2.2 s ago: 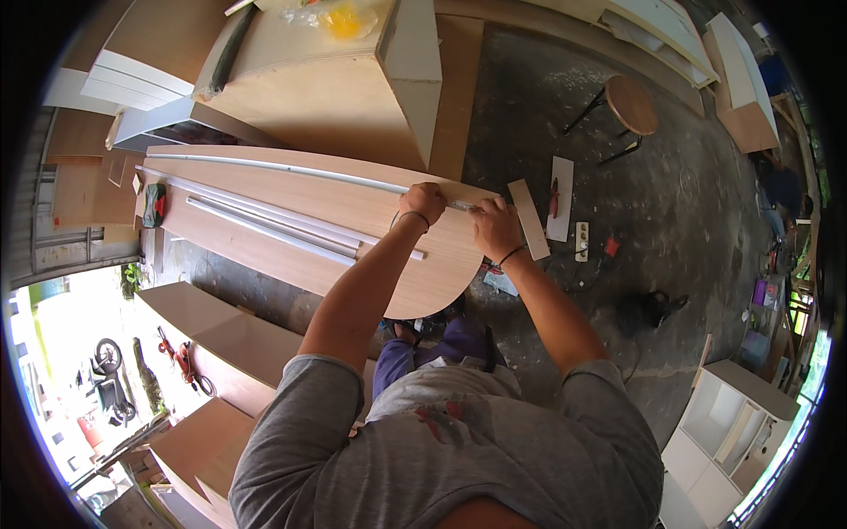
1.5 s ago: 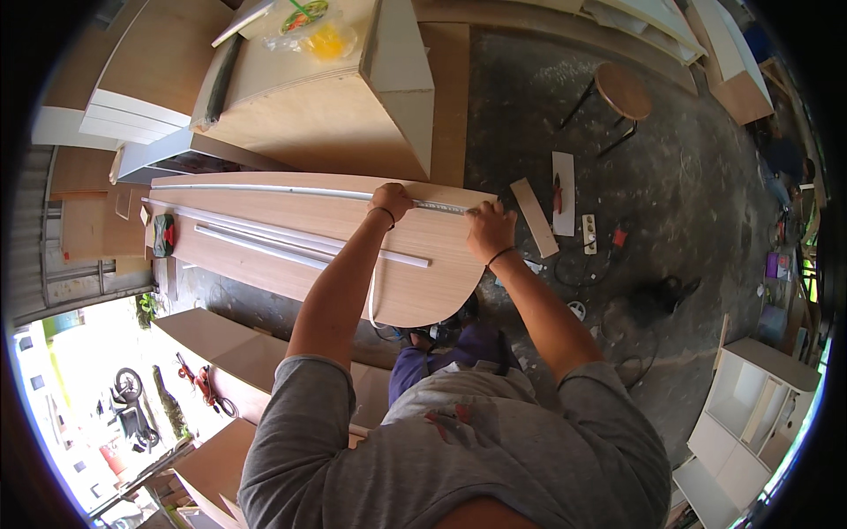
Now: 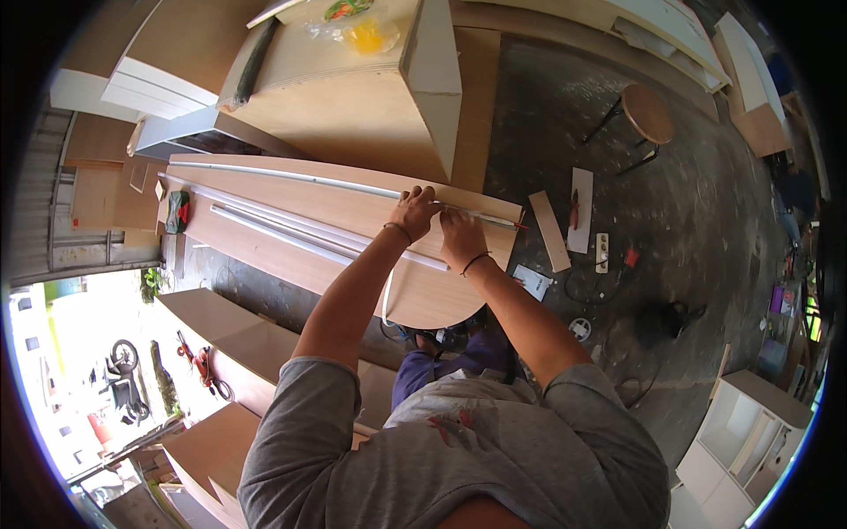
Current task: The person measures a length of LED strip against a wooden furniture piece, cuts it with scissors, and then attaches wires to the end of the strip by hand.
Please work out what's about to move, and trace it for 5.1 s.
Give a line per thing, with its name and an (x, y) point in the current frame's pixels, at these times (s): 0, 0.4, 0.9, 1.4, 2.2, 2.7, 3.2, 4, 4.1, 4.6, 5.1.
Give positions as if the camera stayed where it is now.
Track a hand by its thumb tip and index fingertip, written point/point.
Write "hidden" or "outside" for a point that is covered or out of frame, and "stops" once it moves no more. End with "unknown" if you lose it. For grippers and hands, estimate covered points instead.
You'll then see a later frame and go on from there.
white LED strip with blue backing: (389, 280) (399, 263) (373, 284) (252, 276) (191, 289) (274, 169) (293, 190) (312, 205) stops
left hand: (426, 212)/(445, 208) (376, 311)/(358, 299) (323, 329)/(321, 327) (150, 333)/(150, 334) (65, 360)/(61, 358) unknown
right hand: (447, 234)/(444, 215) (457, 224)/(453, 211) (468, 210)/(464, 195) (492, 200)/(488, 177) (502, 197)/(500, 176) (498, 200)/(497, 179) (515, 220)/(515, 200) (509, 245)/(507, 225) (505, 246)/(504, 225) (491, 241)/(490, 218) (495, 242)/(493, 218)

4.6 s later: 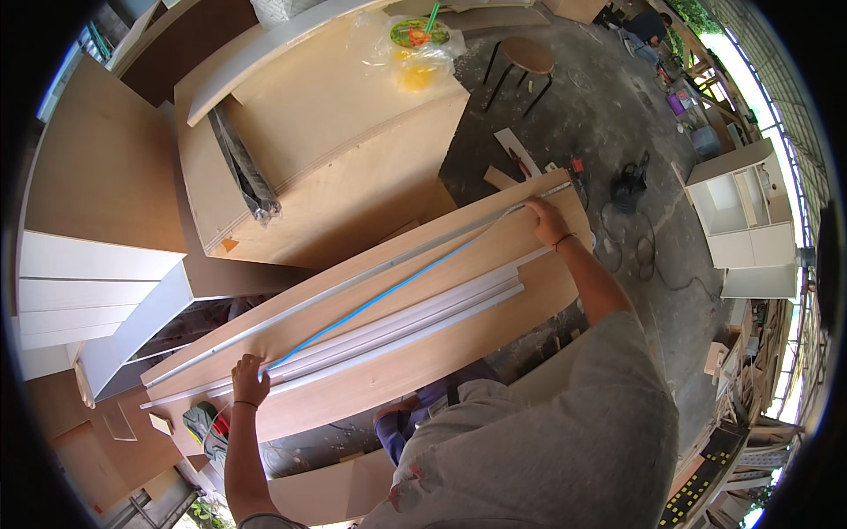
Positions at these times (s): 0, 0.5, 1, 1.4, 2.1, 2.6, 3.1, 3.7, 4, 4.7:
white LED strip with blue backing: (371, 302) (371, 302) (368, 270) (342, 284) (339, 282) (296, 300) (249, 348) (190, 360) (193, 348) (203, 340)
left hand: (267, 370)/(264, 359) (297, 349)/(295, 344) (275, 317)/(274, 315) (268, 316)/(267, 316) (260, 316)/(254, 319) (263, 316)/(256, 318) (273, 304)/(268, 302) (155, 406)/(155, 409) (146, 382)/(147, 378) (160, 370)/(159, 363)
right hand: (542, 214)/(530, 198) (544, 212)/(531, 197) (546, 207)/(535, 194) (544, 204)/(538, 193) (552, 205)/(538, 194) (442, 209)/(434, 203) (298, 311)/(282, 302) (309, 305)/(292, 292) stops

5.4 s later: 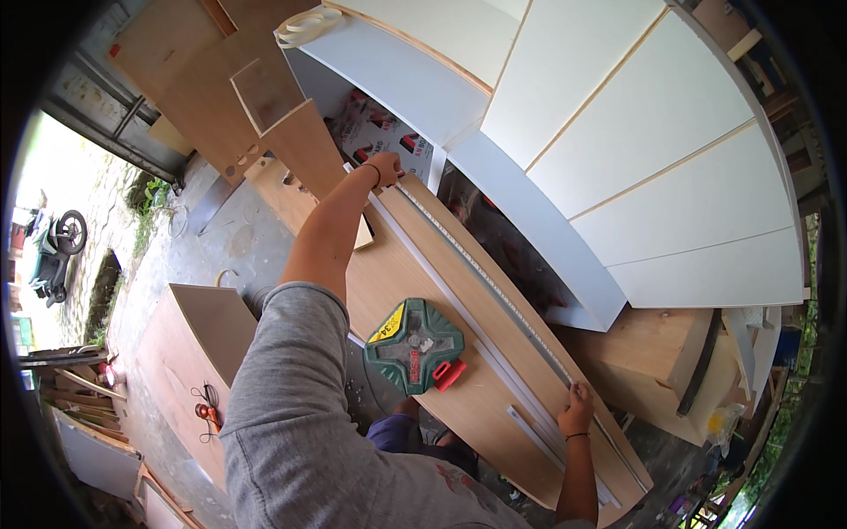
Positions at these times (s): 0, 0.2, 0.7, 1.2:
white LED strip with blue backing: (490, 280) (487, 278) (482, 335) (502, 509)
left hand: (392, 180)/(394, 170) (393, 178)/(392, 167) (403, 316)/(397, 298) outside
right hand: (567, 404)/(573, 383) (569, 403)/(574, 383) (555, 382)/(561, 366) outside/(483, 527)

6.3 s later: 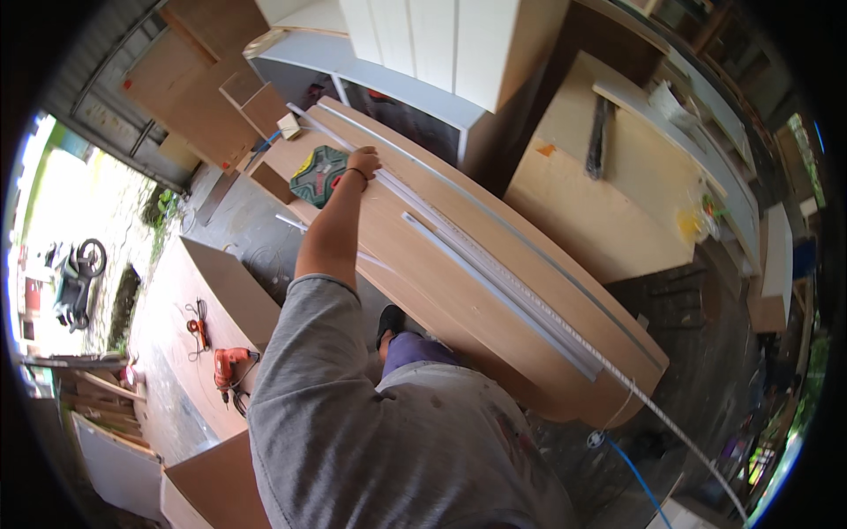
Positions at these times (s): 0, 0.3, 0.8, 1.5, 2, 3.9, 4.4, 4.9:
white LED strip with blue backing: (529, 294) (617, 346) (566, 315) (511, 273) (597, 335) (390, 320) (483, 373) (573, 442)
left hand: (383, 155)/(384, 151) (325, 137)/(327, 136) (318, 109)/(320, 108) (354, 140)/(348, 131) (289, 121)/(299, 113) (308, 272)/(306, 270) (469, 369)/(489, 364) (442, 238)/(446, 230)

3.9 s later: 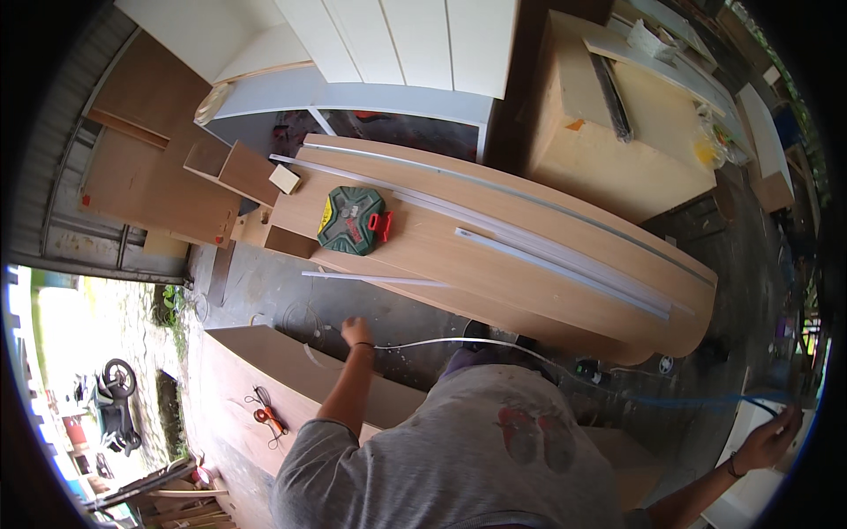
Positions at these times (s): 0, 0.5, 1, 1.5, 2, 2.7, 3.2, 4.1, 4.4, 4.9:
white LED strip with blue backing: (496, 343) (624, 364) (681, 386) (702, 417) (698, 374) (703, 359) (725, 338) (710, 314) (701, 323) (691, 329)
left hand: (361, 315)/(356, 313) (608, 365)/(622, 354) (544, 254)/(543, 244) (691, 403)/(693, 399) (659, 319)/(663, 305) (668, 341)/(666, 340) (723, 344)/(721, 333) (709, 313)/(704, 311) (702, 322)/(698, 322) (703, 290)/(698, 288)
right hand: (780, 413)/(787, 402) (643, 378)/(647, 372) (717, 439)/(718, 434) (709, 436)/(709, 430) (715, 426)/(714, 425) (730, 378)/(728, 377) (730, 340)/(729, 336) (719, 313)/(714, 310) (701, 287)/(700, 278) (698, 291)/(696, 287)

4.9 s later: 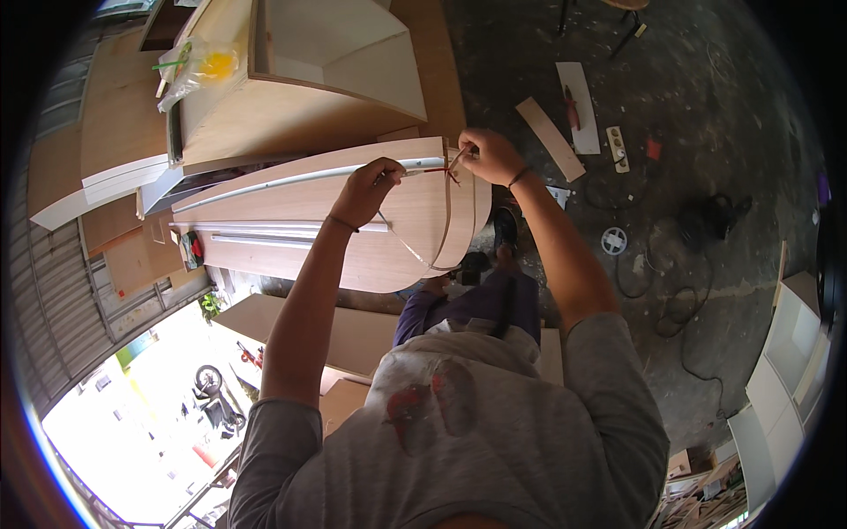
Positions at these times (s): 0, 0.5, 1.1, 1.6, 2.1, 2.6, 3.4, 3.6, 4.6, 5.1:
white LED strip with blue backing: (404, 242) (420, 226) (373, 275) (359, 423) (390, 464) (463, 480) (467, 494) (467, 495) (472, 502) (473, 502)
left hand: (396, 175)/(398, 173) (406, 181)/(415, 177) (371, 282)/(367, 273) (339, 410)/(363, 417) (423, 461)/(401, 473) (498, 475)/(476, 496) (504, 491)/(481, 515) (504, 494)/(482, 516) (506, 499)/(480, 525) (506, 498)/(480, 524)
right hand: (461, 156)/(462, 150) (446, 177)/(436, 164) (384, 273)/(387, 270) (357, 432)/(370, 424) (419, 484)/(426, 479) (516, 495)/(513, 497) (523, 500)/(518, 507) stops

